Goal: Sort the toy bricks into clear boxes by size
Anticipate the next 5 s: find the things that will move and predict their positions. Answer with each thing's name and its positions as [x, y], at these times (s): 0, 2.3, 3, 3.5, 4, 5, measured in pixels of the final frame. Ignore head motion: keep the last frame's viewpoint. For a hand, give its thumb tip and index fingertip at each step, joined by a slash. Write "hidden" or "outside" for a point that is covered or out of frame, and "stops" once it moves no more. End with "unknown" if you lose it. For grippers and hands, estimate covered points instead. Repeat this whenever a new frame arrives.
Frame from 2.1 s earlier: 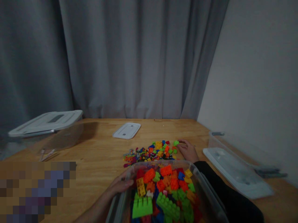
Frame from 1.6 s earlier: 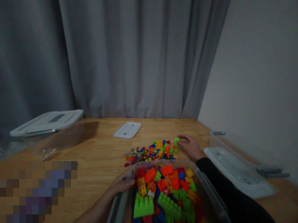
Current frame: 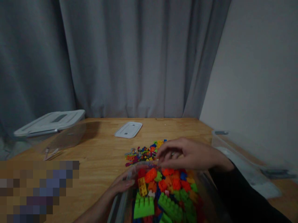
right hand: [164, 170]/[157, 161] [181, 145]/[176, 143] [181, 146]/[176, 144] stops

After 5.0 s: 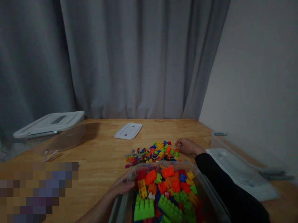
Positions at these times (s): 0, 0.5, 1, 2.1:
clear plastic box of large bricks: [168, 199] [166, 197] [167, 199] [162, 189]
left hand: [132, 183]/[147, 169] [133, 182]/[146, 169] [131, 183]/[147, 170] [129, 183]/[141, 167]
right hand: [181, 149]/[176, 147] [181, 147]/[176, 146] [182, 148]/[176, 146] [181, 143]/[175, 140]

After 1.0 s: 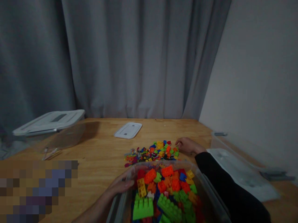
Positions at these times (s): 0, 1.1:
clear plastic box of large bricks: [166, 198] [161, 188]
left hand: [130, 182]/[146, 169] [128, 182]/[141, 166]
right hand: [181, 148]/[176, 146] [181, 143]/[175, 140]

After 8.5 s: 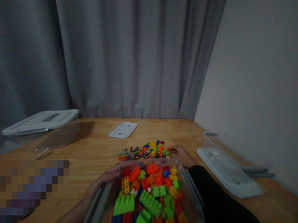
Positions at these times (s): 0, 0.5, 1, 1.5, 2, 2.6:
small lime green brick: [166, 152] [166, 152] [167, 145] [160, 128] [146, 171] [153, 196]
right hand: [171, 154]/[169, 153] [171, 154]/[169, 154] [170, 147]/[169, 146] [164, 133]/[164, 129] [156, 173]/[152, 170] [157, 188]/[149, 182]

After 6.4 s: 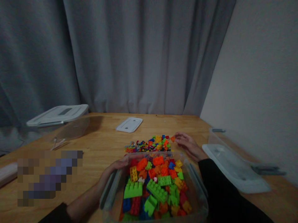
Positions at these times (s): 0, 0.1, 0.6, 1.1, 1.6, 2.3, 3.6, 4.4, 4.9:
small orange brick: [173, 139] [173, 140] [181, 155] [179, 163] [179, 163] hidden hidden hidden hidden
yellow rectangular brick: hidden hidden hidden hidden hidden [159, 139] [162, 144] stops
left hand: [128, 163]/[140, 156] [128, 164]/[140, 158] [129, 163]/[136, 162] [131, 164]/[131, 169] [129, 163]/[129, 168] [130, 163]/[144, 157] [131, 163]/[137, 161] [130, 162]/[139, 158] [132, 162]/[144, 153]
right hand: [175, 141]/[175, 136] [177, 143]/[176, 137] [187, 157]/[183, 150] [186, 164]/[182, 154] [180, 144]/[179, 142] [163, 144]/[166, 134] [164, 148]/[163, 141] [165, 147]/[166, 142] [164, 147]/[165, 141]

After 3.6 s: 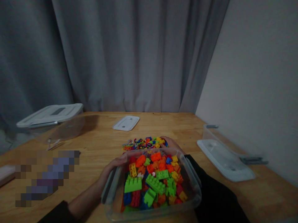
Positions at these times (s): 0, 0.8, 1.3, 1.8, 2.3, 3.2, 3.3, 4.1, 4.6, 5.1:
yellow rectangular brick: [160, 141] [162, 141] [161, 140] [162, 140] [162, 141] [164, 142] [164, 142] [168, 136] [167, 145] [166, 151]
left hand: [130, 160]/[136, 157] [129, 159]/[138, 155] [131, 159]/[142, 150] [131, 159]/[136, 158] [129, 161]/[133, 160] [130, 159]/[135, 158] [129, 160]/[129, 163] [131, 161]/[135, 160] [133, 161]/[144, 153] [132, 159]/[143, 152]
right hand: [161, 144]/[160, 138] [162, 144]/[163, 139] [161, 143]/[162, 138] [161, 142]/[162, 137] [161, 142]/[163, 138] [161, 142]/[163, 140] [160, 142]/[163, 140] [171, 135]/[170, 133] [172, 148]/[168, 144] [170, 148]/[168, 150]

